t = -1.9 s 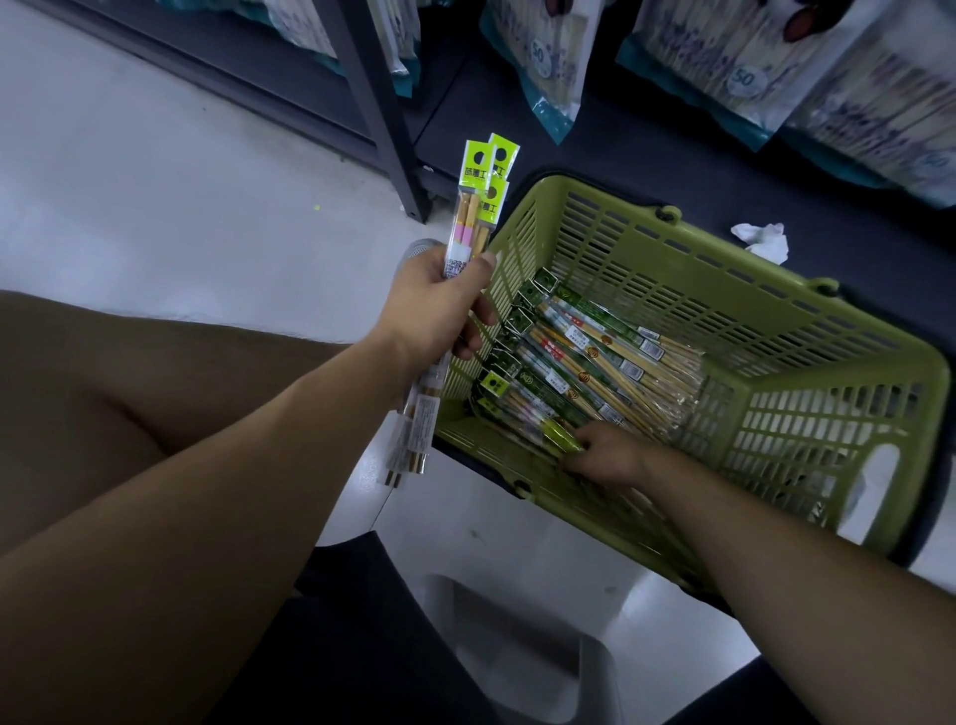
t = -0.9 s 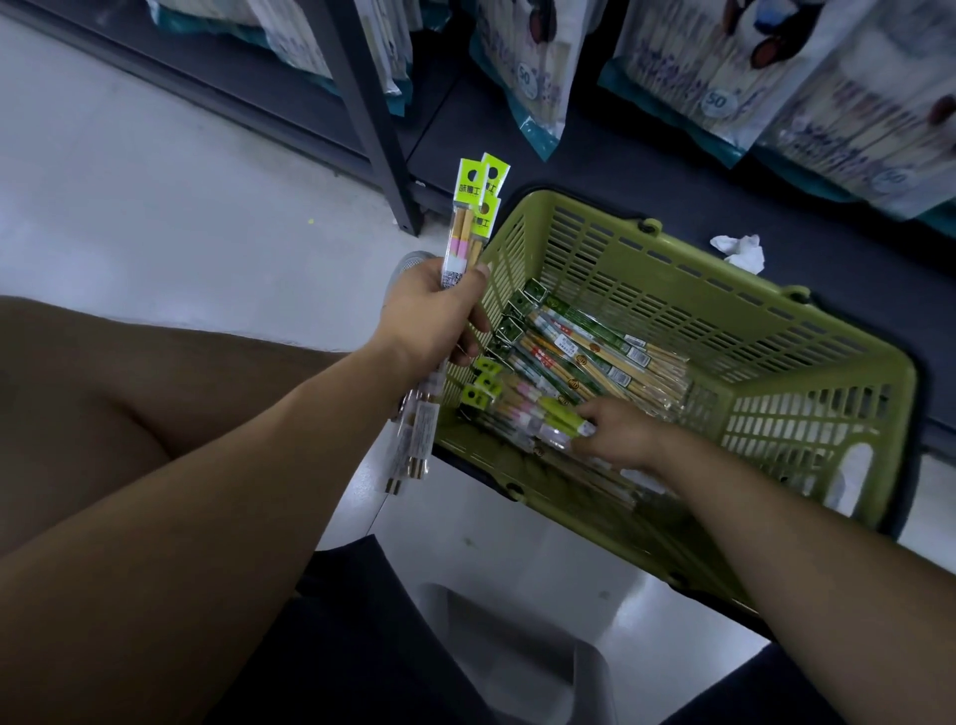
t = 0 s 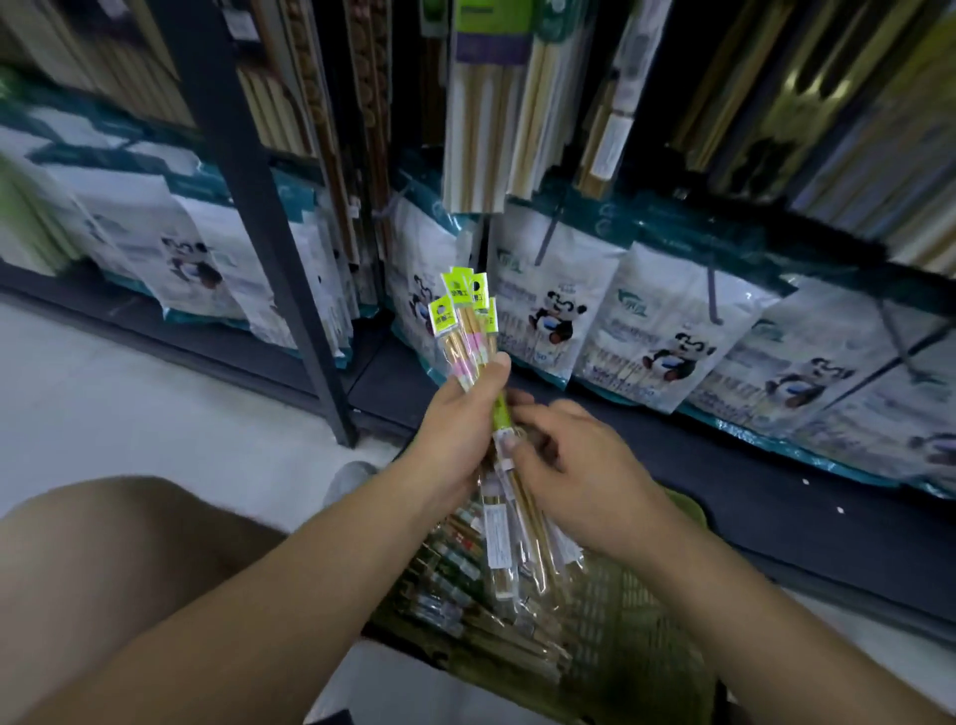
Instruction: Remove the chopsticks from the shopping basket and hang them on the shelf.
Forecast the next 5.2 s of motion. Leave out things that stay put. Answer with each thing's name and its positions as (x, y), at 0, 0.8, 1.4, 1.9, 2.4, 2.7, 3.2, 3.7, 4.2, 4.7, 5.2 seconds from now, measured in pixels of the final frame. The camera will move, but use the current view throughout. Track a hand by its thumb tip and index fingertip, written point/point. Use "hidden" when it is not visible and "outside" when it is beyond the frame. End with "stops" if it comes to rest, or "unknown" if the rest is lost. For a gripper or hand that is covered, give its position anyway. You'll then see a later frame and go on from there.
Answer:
bunch of lime-tagged chopstick packs: (493, 433) (574, 120) (527, 102) (527, 108) (527, 123) (531, 98) (524, 114) (514, 113) (531, 106) (530, 99) (521, 119)
lime-tagged chopstick pack: hidden hidden hidden hidden hidden (563, 21) outside outside outside stops
lime-tagged chopstick pack: hidden hidden hidden hidden hidden hidden hidden hidden (534, 138) (545, 125) (685, 24)
left hand: (504, 357)/(512, 383) (671, 57)/outside outside/(552, 82) (578, 4)/(554, 95) (543, 26)/(549, 95) outside/(589, 28) (561, 6)/(572, 77) outside/(556, 82) (558, 11)/(581, 48) outside (551, 17)/(568, 83)
right hand: (506, 435)/(497, 417) outside outside outside outside outside outside outside outside outside outside

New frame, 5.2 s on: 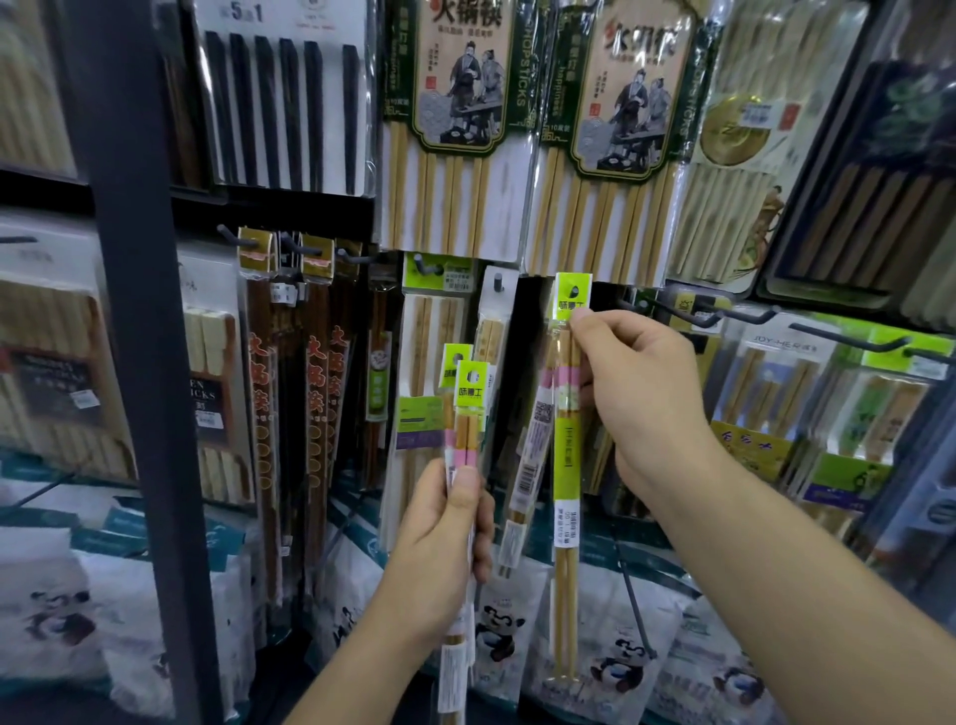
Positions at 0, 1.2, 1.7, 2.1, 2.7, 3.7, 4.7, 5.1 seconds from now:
lime-tagged chopstick pack: (566, 475) (533, 442) (533, 442) (533, 442) hidden hidden hidden hidden
lime-tagged chopstick pack: hidden (478, 540) (552, 476) (556, 476) (538, 409) hidden hidden hidden
lime-tagged chopstick pack: hidden hidden (460, 560) (460, 560) (465, 561) (542, 456) hidden hidden
lime-tagged chopstick pack: hidden hidden (452, 506) (460, 506) (464, 513) (457, 517) (546, 450) (542, 454)
left hand: (475, 473)/(491, 504) (498, 477)/(514, 483) (465, 467)/(484, 494) (471, 470)/(489, 502) (484, 470)/(500, 502) (460, 469)/(490, 482) (548, 482)/(544, 458) (543, 482)/(540, 462)
right hand: (579, 311)/(556, 341) (486, 420)/(498, 433) (585, 318)/(561, 355) (581, 315)/(566, 359) (506, 414)/(501, 435) (582, 317)/(566, 354) (583, 299)/(572, 350) (578, 299)/(565, 349)

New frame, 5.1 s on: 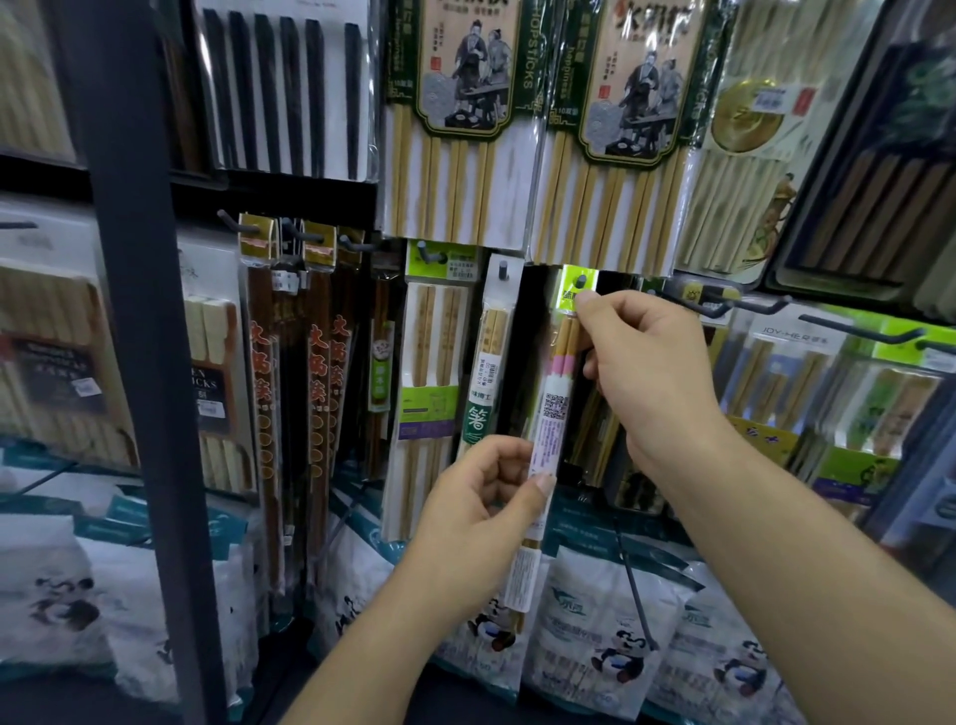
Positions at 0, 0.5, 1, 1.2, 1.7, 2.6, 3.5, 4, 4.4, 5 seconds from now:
lime-tagged chopstick pack: (545, 445) (547, 429) (542, 418) (531, 417) (535, 417) (528, 429) hidden hidden hidden hidden
left hand: (547, 474)/(544, 453) (539, 487)/(529, 436) (548, 390)/(530, 372) (551, 376)/(531, 359) (561, 314)/(544, 295) outside outside outside outside outside
right hand: (585, 287)/(571, 338) (591, 342)/(585, 378) (569, 391)/(516, 400) (567, 382)/(537, 367) (581, 326)/(568, 300) outside outside outside outside outside

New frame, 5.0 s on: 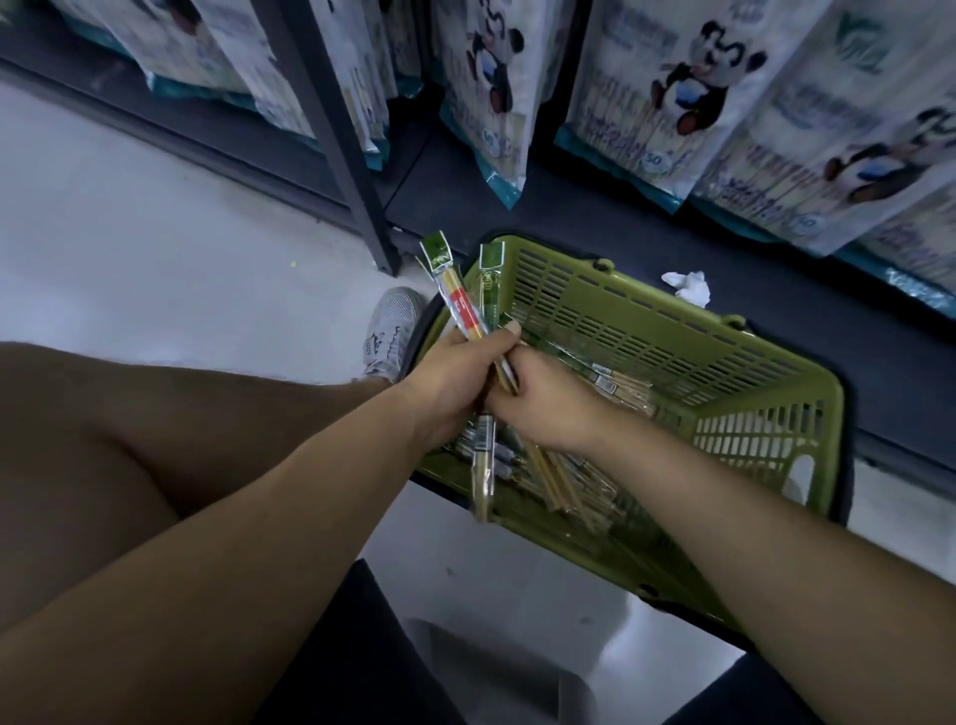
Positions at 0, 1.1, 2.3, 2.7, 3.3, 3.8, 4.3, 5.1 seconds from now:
bunch of dark green chopstick packs: (490, 366) (429, 292) (478, 314) (432, 310) (435, 322) (433, 317) (518, 344) (649, 83)
dark green chopstick pack: hidden hidden hidden hidden hidden hidden (574, 362) (776, 116)
left hand: (515, 328)/(514, 346) (452, 298)/(449, 311) (520, 315)/(495, 309) (458, 303)/(453, 310) (473, 298)/(461, 299) (469, 294)/(458, 300) (541, 310)/(525, 297) (747, 38)/(714, 4)
right hand: (480, 386)/(475, 372) (539, 459)/(545, 443) (498, 357)/(497, 350) (503, 375)/(504, 381) (545, 428)/(566, 384) (542, 414)/(556, 403) (541, 353)/(562, 375) (734, 94)/outside

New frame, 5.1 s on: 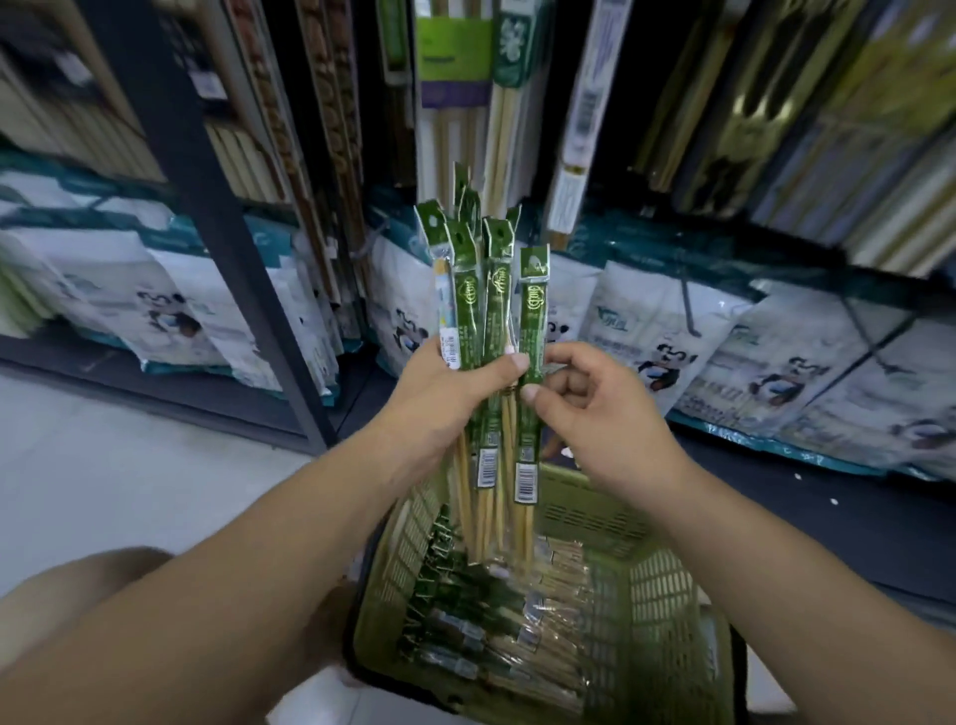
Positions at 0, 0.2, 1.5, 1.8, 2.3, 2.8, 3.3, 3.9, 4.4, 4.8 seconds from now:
bunch of dark green chopstick packs: (487, 381) (513, 310) (550, 138) (556, 142) (550, 122) (554, 132) (543, 103) (544, 125) stops
dark green chopstick pack: (529, 411) (562, 334) outside outside outside stops
dark green chopstick pack with blue label: hidden hidden hidden hidden hidden (591, 93) outside (732, 35) (753, 47) outside
left hand: (523, 363)/(509, 343) (554, 310)/(546, 278) (613, 100)/(572, 78) (622, 109)/(582, 86) (614, 83)/(582, 74) (618, 121)/(604, 77) (596, 57)/(582, 28) (605, 77)/(578, 77) (603, 84)/(578, 81) (603, 73)/(579, 73)
right hand: (524, 387)/(533, 356) (554, 326)/(569, 268) outside outside outside outside outside outside outside outside

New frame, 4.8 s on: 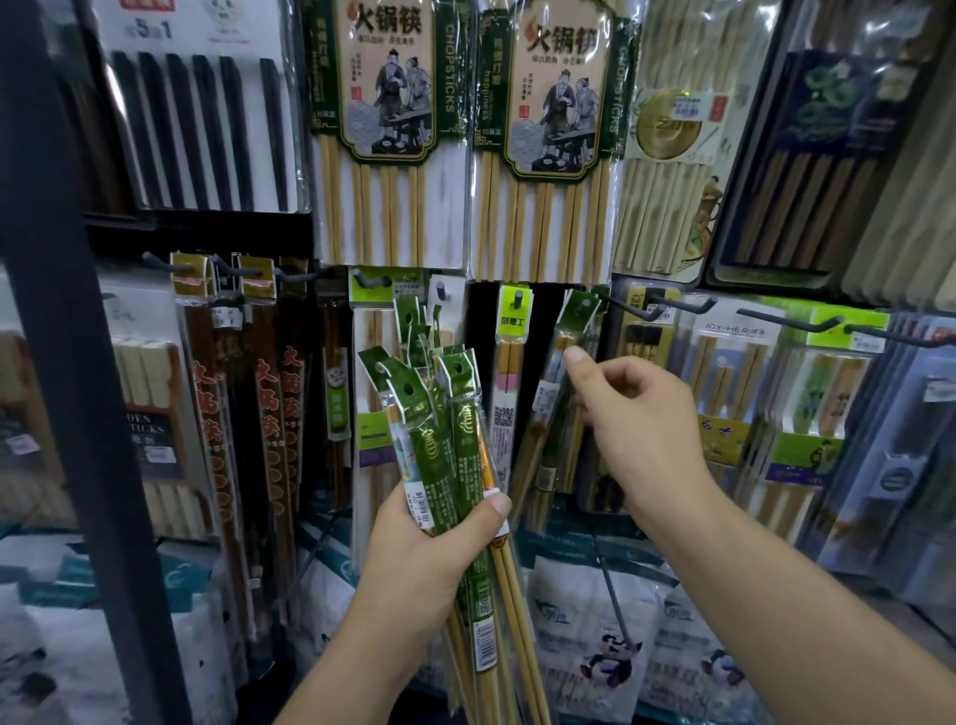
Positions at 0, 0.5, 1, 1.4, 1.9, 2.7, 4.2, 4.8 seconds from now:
dark green chopstick pack with blue label: (539, 426) (561, 445) (561, 445) (561, 445) (561, 445) hidden hidden hidden
dark green chopstick pack with orange print: hidden (514, 530) (545, 519) (592, 479) (587, 479) (557, 436) stops
dark green chopstick pack: hidden hidden (481, 542) (479, 541) (477, 541) (480, 543) (580, 490) (574, 490)
left hand: (503, 500)/(486, 477) (521, 519)/(499, 478) (510, 509)/(482, 488) (503, 505)/(479, 493) (501, 502)/(477, 494) (507, 503)/(482, 485) (490, 495)/(492, 488) (493, 498)/(494, 493)
right hand: (576, 347)/(577, 398) (497, 424)/(494, 415) (533, 384)/(532, 395) (591, 311)/(574, 352) (584, 314)/(567, 352) (581, 333)/(582, 380) (590, 323)/(581, 360) (583, 334)/(578, 382)

